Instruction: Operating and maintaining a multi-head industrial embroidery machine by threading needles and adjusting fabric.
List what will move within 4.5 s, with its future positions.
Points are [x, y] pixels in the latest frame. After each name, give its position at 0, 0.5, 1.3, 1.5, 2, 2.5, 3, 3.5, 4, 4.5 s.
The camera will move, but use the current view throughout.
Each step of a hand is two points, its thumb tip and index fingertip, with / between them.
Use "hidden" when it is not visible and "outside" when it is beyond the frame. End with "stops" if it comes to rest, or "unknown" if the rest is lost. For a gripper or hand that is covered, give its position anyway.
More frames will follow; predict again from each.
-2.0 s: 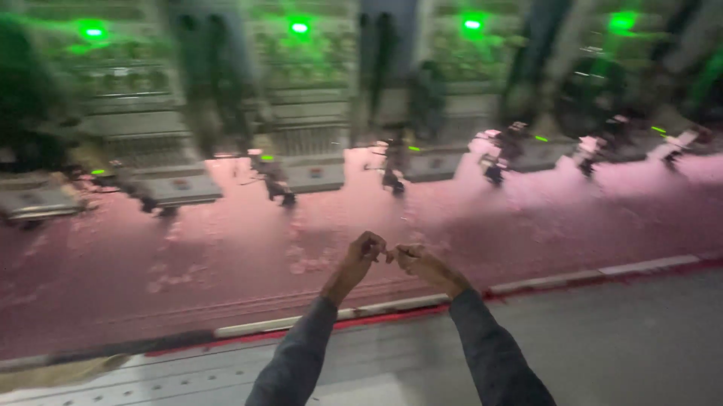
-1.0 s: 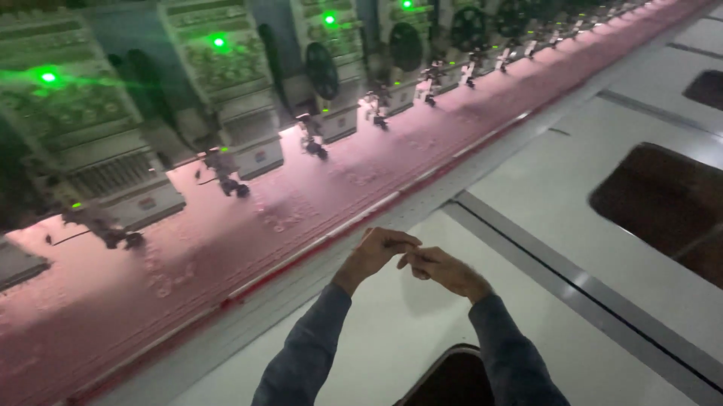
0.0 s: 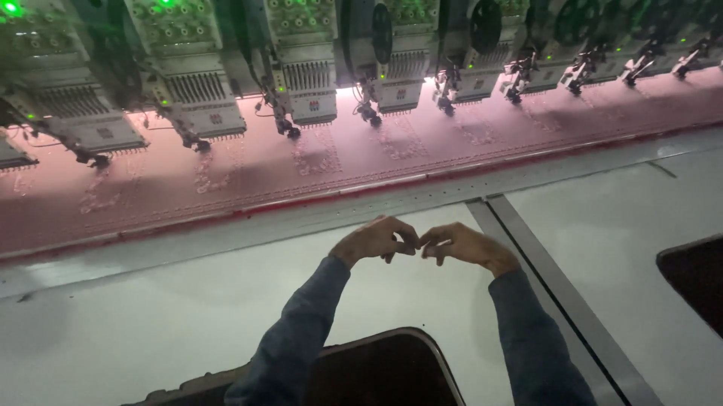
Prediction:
left hand: [415, 255]/[421, 251] [433, 292]/[428, 267] [428, 353]/[427, 334] [446, 359]/[442, 325] [433, 367]/[433, 350] [426, 332]/[432, 311] [399, 256]/[404, 245] [390, 169]/[392, 169] [389, 130]/[388, 133] [380, 119]/[380, 118]
right hand: [429, 254]/[417, 247] [439, 291]/[424, 278] [446, 356]/[421, 331] [436, 343]/[420, 327] [443, 366]/[432, 344] [426, 319]/[416, 310] [397, 254]/[395, 244] [392, 160]/[390, 158] [397, 138]/[396, 134] [389, 131]/[387, 130]

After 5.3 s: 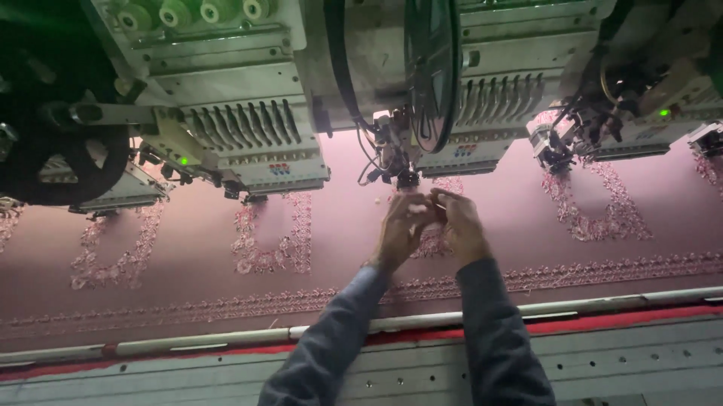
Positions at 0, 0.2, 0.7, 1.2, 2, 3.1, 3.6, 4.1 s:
thin pink embroidery thread: [425, 201] [439, 227] [428, 207] hidden hidden hidden hidden hidden
left hand: [433, 215]/[435, 217] [442, 257]/[448, 257] [431, 224]/[436, 225] [379, 247]/[383, 246] outside unknown
right hand: [438, 194]/[432, 191] [436, 192]/[428, 193] [431, 176]/[430, 175] [392, 256]/[389, 252] outside unknown

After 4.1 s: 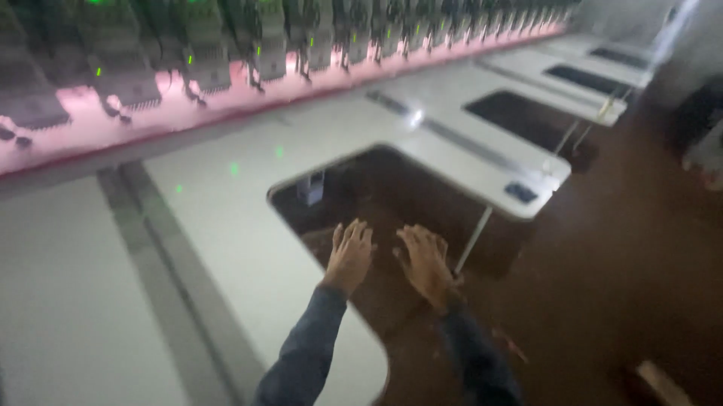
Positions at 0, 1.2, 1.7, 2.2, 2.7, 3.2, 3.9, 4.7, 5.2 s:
left hand: [377, 242]/[371, 227] [280, 134]/[269, 133] [219, 108]/[209, 104] [150, 116]/[144, 118] [63, 122]/[62, 121] [59, 122]/[58, 119] [41, 115]/[40, 116] [111, 117]/[110, 113] [115, 114]/[115, 111]
right hand: [394, 246]/[399, 230] [287, 133]/[281, 131] [225, 104]/[219, 101] [156, 108]/[152, 109] [79, 128]/[73, 127] [67, 130]/[64, 129] [65, 139]/[59, 138] [114, 123]/[114, 124] [128, 122]/[126, 121]

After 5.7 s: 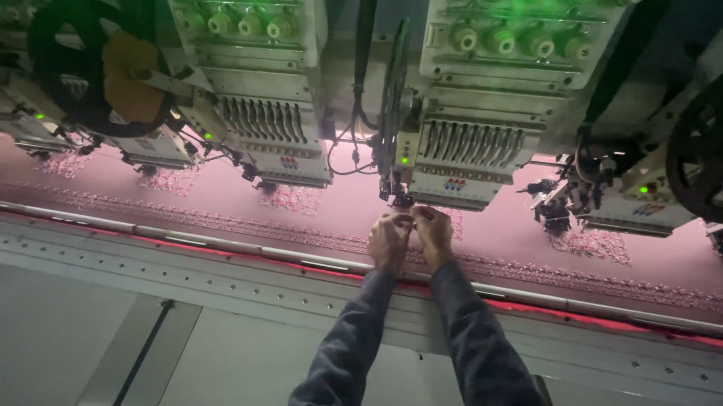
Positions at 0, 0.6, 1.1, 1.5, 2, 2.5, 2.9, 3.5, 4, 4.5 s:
left hand: [410, 223]/[412, 219] [411, 212]/[404, 214] [412, 202]/[400, 206] [410, 211]/[415, 219] [411, 236]/[423, 231] [422, 217]/[422, 223] [421, 226]/[424, 228] [453, 231]/[454, 229] [418, 209]/[413, 211] [421, 225]/[422, 224]
right hand: [412, 208]/[416, 209] [415, 222]/[416, 216] [412, 221]/[408, 214] [427, 216]/[424, 208] [420, 205]/[414, 209] [417, 195]/[414, 187] [420, 197]/[421, 199] [478, 246]/[476, 242] [438, 237]/[437, 231] [437, 226]/[435, 222]

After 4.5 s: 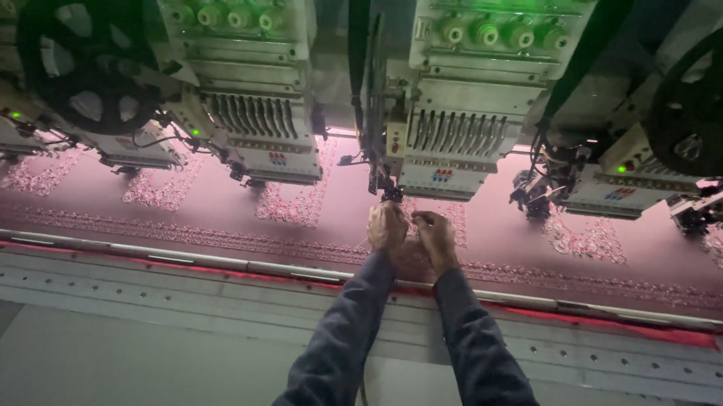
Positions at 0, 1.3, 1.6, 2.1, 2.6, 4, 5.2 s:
thin pink embroidery thread: hidden [463, 225] [458, 207] [453, 208] [459, 212] [464, 200] hidden
left hand: [399, 217]/[399, 216] [448, 228]/[447, 226] [441, 223]/[443, 220] [441, 221]/[442, 219] [458, 213]/[462, 209] [461, 228]/[475, 221] [394, 258]/[403, 257]
right hand: [414, 217]/[412, 214] [466, 226]/[469, 224] [461, 212]/[463, 206] [457, 209]/[460, 208] [462, 218]/[465, 217] [475, 186]/[474, 185] [416, 261]/[408, 245]

